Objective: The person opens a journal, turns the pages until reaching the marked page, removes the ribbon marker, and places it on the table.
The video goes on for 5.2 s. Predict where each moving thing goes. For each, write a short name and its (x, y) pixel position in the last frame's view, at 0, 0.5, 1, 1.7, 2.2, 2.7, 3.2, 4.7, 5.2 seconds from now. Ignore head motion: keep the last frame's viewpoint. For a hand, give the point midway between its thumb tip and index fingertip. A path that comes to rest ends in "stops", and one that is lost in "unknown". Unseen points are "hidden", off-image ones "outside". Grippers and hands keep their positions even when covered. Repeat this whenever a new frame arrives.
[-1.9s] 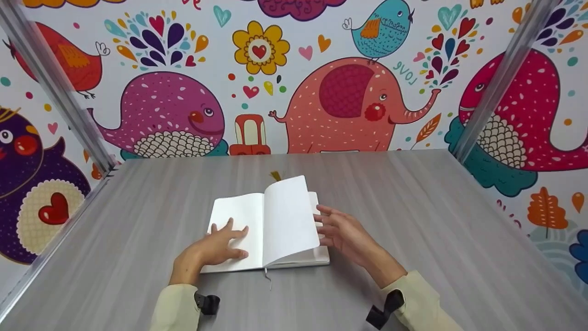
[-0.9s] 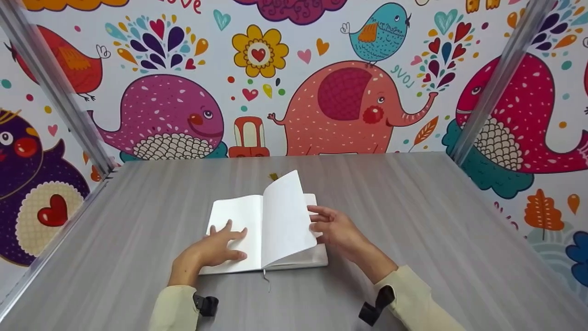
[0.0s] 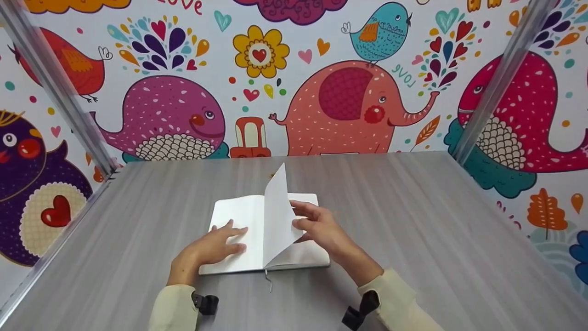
left hand: (245, 242) (237, 230) (214, 209) (203, 203) (221, 215) (231, 236) (234, 240) stops
right hand: (290, 215) (274, 224) (261, 246) (255, 273) (256, 280) (258, 280) unknown

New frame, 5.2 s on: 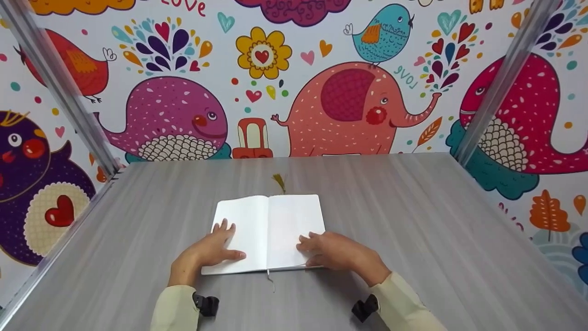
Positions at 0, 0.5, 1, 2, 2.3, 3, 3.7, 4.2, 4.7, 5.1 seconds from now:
right hand: (302, 260) (307, 258) (308, 249) (322, 217) (322, 219) (317, 224) (314, 219) (305, 213) (284, 214) (267, 228)

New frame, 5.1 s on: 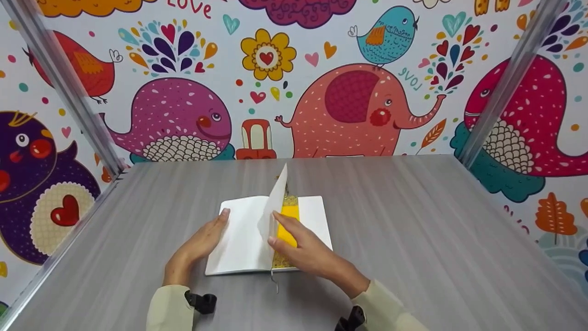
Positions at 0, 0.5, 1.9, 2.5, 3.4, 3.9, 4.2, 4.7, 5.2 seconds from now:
yellow bookmark with gold tassel: (288, 230) (288, 230) (288, 230) (288, 230) (288, 231) (288, 231) (294, 228) (300, 224) (301, 222)
left hand: (224, 216) (220, 210) (237, 239) unknown
right hand: (271, 229) (259, 249) unknown

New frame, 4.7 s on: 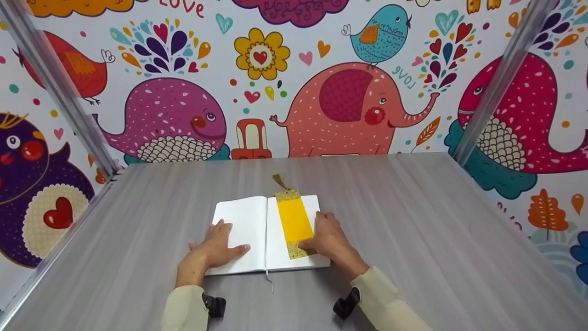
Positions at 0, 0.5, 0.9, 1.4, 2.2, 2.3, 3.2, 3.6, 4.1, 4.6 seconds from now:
yellow bookmark with gold tassel: (295, 223) (297, 221) (296, 221) (299, 220) (305, 216) (306, 216) (315, 213) (327, 208) (348, 201) (374, 194)
right hand: (307, 232) (309, 234) (308, 235) (311, 238) (314, 234) (315, 233) (326, 225) (337, 217) (361, 211) (387, 207)

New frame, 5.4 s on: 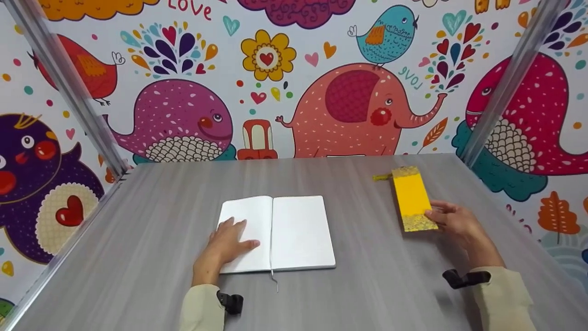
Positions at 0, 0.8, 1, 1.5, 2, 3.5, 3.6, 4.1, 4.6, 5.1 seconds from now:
yellow bookmark with gold tassel: (413, 198) (431, 206) stops
right hand: (425, 211) (444, 220) (444, 220) (448, 226) (442, 217) (391, 195) (387, 196) (364, 196) (340, 206) (335, 219)

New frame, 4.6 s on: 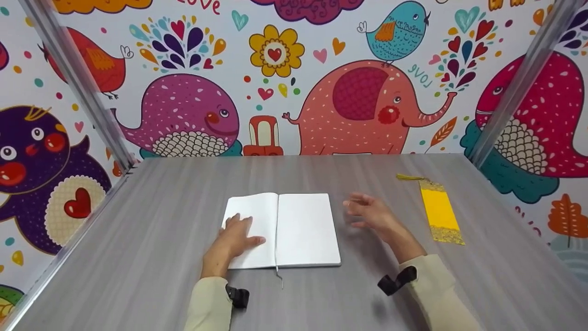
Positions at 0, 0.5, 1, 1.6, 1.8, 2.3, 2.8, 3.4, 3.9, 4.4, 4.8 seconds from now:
green journal with white pages: (277, 230) (278, 230) (278, 230) (278, 229) (278, 230) (277, 229) (278, 227) (285, 225) (299, 226) (305, 225) (306, 225)
left hand: (256, 232) (256, 231) (256, 230) (244, 224) (240, 222) (228, 219) (228, 206) (251, 195) (277, 201) (298, 211) (306, 225)
right hand: (346, 204) (341, 217) (333, 227) (331, 232) (331, 233) (330, 233) (330, 232) (330, 233) (331, 233) (332, 227) (332, 222)

